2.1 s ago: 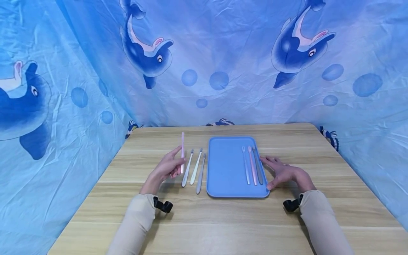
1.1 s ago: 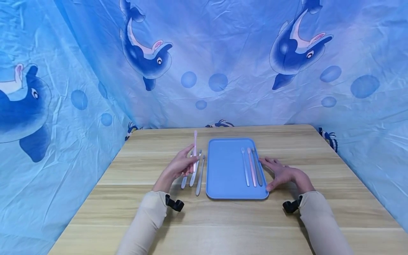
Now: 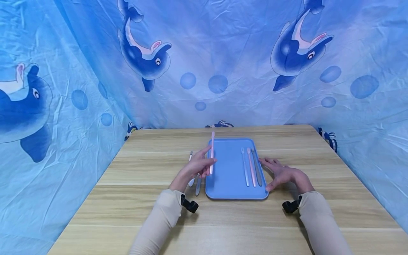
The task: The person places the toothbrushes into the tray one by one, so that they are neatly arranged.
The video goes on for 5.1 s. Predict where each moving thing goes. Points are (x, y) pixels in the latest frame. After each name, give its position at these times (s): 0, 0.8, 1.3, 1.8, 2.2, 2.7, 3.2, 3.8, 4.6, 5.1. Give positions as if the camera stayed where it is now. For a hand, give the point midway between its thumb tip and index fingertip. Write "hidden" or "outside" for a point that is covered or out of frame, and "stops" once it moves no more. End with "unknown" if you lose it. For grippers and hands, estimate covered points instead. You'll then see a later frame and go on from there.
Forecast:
pink toothbrush: (212, 153) (222, 155) (228, 156) (233, 157) (236, 158) (238, 162) (239, 165) stops
left hand: (211, 153) (222, 155) (227, 156) (233, 157) (236, 158) (238, 161) (239, 165) stops

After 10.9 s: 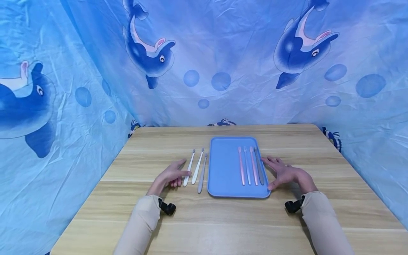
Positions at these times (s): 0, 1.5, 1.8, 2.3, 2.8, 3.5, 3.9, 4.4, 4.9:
white toothbrush: (189, 169) (187, 166) (186, 166) (186, 166) (186, 164) (191, 160) (194, 159) (198, 157) (205, 158)
left hand: (184, 167) (185, 168) (183, 168) (183, 166) (183, 163) (186, 161) (189, 159) (194, 158) (200, 157)

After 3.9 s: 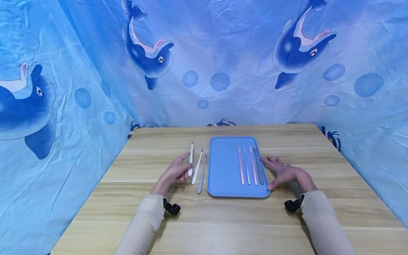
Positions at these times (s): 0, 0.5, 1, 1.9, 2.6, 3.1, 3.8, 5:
white toothbrush: (191, 159) (195, 157) (202, 156) (213, 157) (223, 158) (228, 158) (233, 160) (235, 162)
left hand: (188, 160) (193, 158) (200, 157) (212, 157) (221, 159) (227, 159) (232, 160) (234, 162)

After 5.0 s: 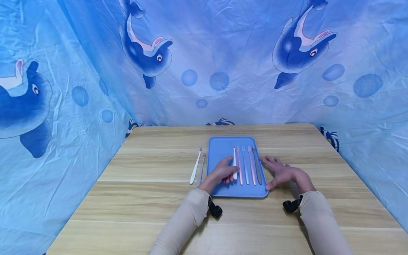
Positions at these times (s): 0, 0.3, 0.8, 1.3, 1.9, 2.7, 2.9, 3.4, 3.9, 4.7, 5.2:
left hand: (233, 163) (233, 164) (234, 165) (234, 166) (234, 165) (231, 156) (226, 154) (214, 152) (203, 150) (193, 155) (193, 161)

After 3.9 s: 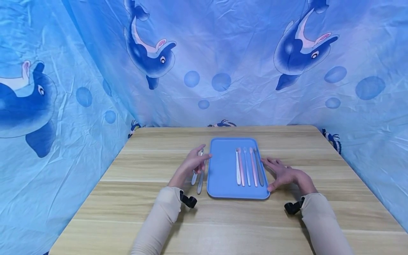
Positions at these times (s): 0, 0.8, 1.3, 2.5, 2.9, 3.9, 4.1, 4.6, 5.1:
white toothbrush: (194, 178) (194, 178) (194, 178) (197, 168) (197, 167) (194, 165) stops
left hand: (205, 150) (194, 156) (194, 162) (194, 167) (194, 166) (193, 166) (193, 165) stops

